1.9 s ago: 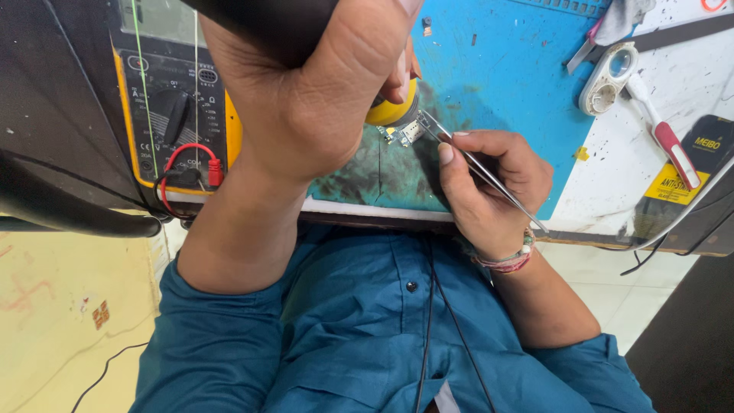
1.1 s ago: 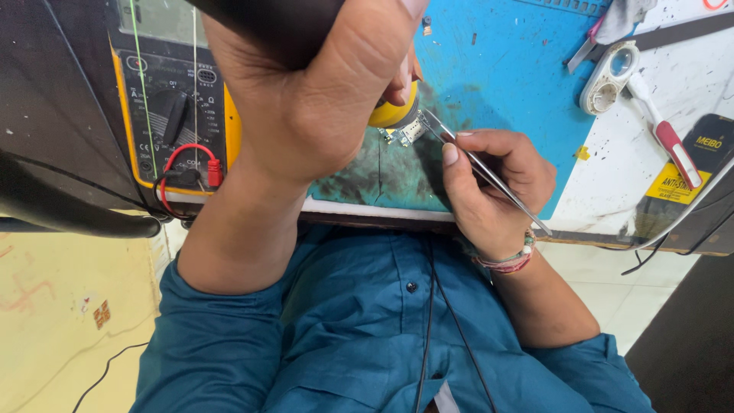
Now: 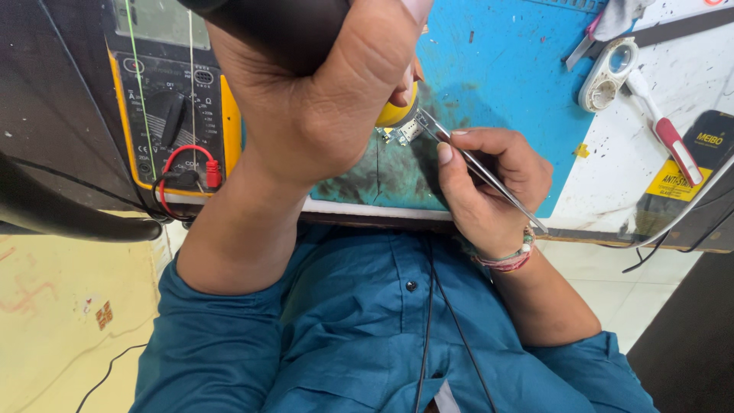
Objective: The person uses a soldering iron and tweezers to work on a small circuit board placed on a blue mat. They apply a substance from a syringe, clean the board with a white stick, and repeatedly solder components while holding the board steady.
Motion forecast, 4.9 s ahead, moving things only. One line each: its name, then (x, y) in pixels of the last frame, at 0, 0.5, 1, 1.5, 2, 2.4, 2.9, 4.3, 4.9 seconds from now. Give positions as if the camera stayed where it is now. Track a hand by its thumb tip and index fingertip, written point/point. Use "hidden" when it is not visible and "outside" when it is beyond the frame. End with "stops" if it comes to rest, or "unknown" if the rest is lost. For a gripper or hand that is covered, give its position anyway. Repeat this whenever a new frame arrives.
black and yellow hot air gun: (304, 39) (299, 38) (300, 38) (181, 118) outside outside hidden hidden hidden
metal tweezers: (482, 171) (481, 170) (485, 169) (509, 160) (504, 168) (499, 167) (497, 177) (515, 170) (490, 184)
small circuit board: (401, 131) (401, 131) (401, 131) (401, 131) (401, 131) (401, 131) (401, 131) (421, 123) (417, 108)
left hand: (404, 15)/(409, 31) (401, 12)/(404, 39) (401, 14)/(404, 31) (277, 78)/(313, 126) unknown
right hand: (447, 144)/(462, 138) (445, 145)/(460, 138) (451, 143)/(467, 136) (481, 137)/(497, 128) (473, 144)/(486, 136) (470, 144)/(482, 136) (464, 150)/(478, 140) (493, 151)/(510, 133) (454, 155)/(467, 147)

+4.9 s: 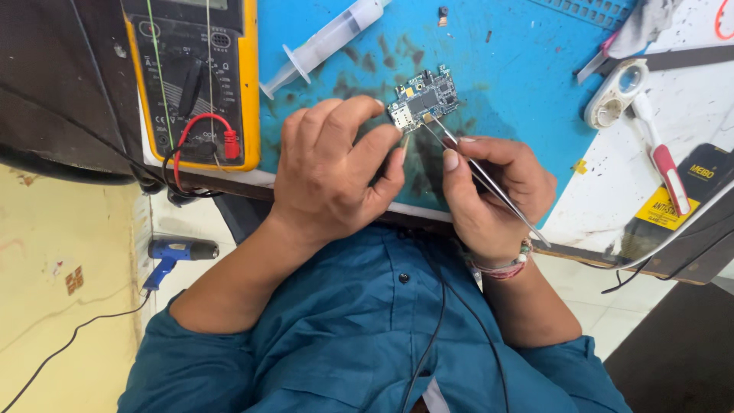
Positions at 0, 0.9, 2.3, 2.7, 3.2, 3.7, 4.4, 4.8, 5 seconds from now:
metal tweezers: (486, 181) (483, 182) (493, 185) (508, 174) (509, 175) (492, 162) (487, 159) (485, 156) (483, 154)
small circuit board: (423, 100) (420, 99) (432, 114) stops
clear plastic syringe: (325, 44) (325, 44) (325, 44) (349, 55) (360, 100) (355, 94) stops
left hand: (396, 152)/(393, 131) (391, 150)/(392, 127) (354, 106)/(323, 53) (349, 79)/(336, 37) (365, 110)/(353, 81) (357, 106)/(345, 77) stops
right hand: (453, 151)/(467, 144) (447, 151)/(463, 146) (462, 155)/(477, 147) (480, 154)/(496, 140) (486, 173)/(504, 141) (467, 155)/(482, 128) (461, 153)/(476, 126) stops

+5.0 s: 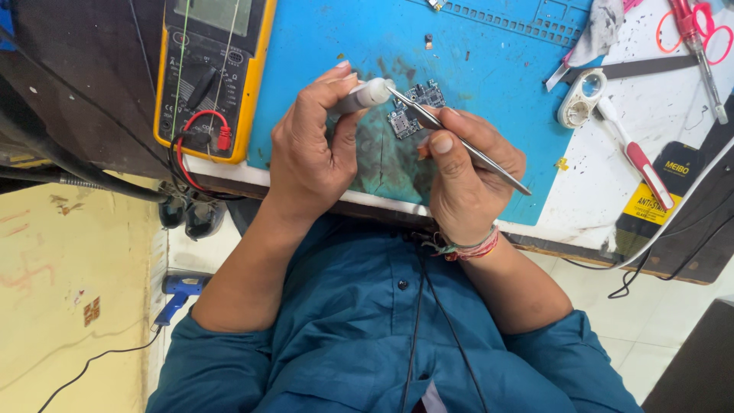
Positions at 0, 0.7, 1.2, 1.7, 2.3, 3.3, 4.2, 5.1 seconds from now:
metal tweezers: (459, 141) (496, 163) (473, 181) (467, 182) (467, 182) (470, 182) (487, 165) (480, 169)
clear plastic syringe: (356, 96) (328, 31) (315, 59) stops
left hand: (360, 106)/(347, 81) (341, 84)/(335, 36) (397, 156)/(393, 127) (398, 154)/(392, 132) (397, 154)/(391, 132) (399, 151)/(392, 130) (392, 150)/(398, 97) (352, 344)/(351, 313)
right hand: (442, 141)/(450, 117) (473, 155)/(475, 137) (450, 161)/(454, 150) (447, 164)/(449, 153) (447, 164)/(449, 153) (449, 163)/(451, 154) (460, 159)/(471, 130) (445, 162)/(462, 134)

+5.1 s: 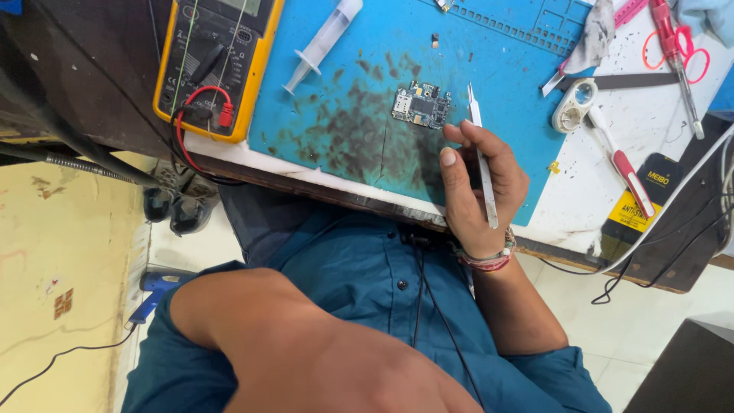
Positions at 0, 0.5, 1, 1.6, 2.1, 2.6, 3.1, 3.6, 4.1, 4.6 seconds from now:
black and yellow hot air gun: hidden hidden outside (446, 151) (325, 125) (436, 8) (398, 8) (406, 18) (404, 18) (412, 24)
metal tweezers: (483, 158) (479, 160) (472, 196) (462, 152) (484, 193) (499, 172) (488, 161) (490, 168) stops
left hand: (364, 309)/(363, 279) (35, 107)/(10, 97) (27, 110)/(38, 115) (387, 272)/(382, 249) (346, 160)/(323, 119) (499, 3)/(458, 45) (473, 1)/(452, 41) (479, 7)/(463, 32) (482, 8)/(468, 27) (478, 20)/(461, 43)
right hand: (450, 151)/(467, 124) (445, 156)/(463, 128) (448, 171)/(449, 159) (407, 161)/(434, 140) (450, 199)/(466, 175) (474, 156)/(483, 136) (466, 148)/(475, 135) (462, 147)/(472, 140) stops

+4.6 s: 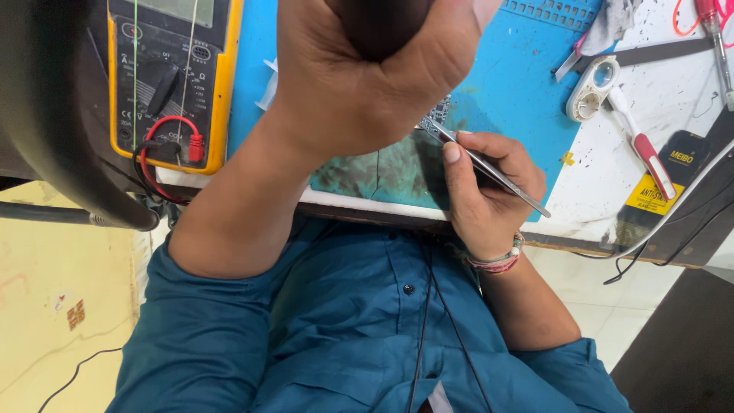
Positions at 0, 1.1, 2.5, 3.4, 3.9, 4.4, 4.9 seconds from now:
black and yellow hot air gun: (381, 26) (361, 25) (353, 25) stops
left hand: (468, 15)/(447, 48) (459, 11)/(449, 31) (441, 7)/(423, 59) (437, 5)/(399, 69) (435, 8)/(400, 67) stops

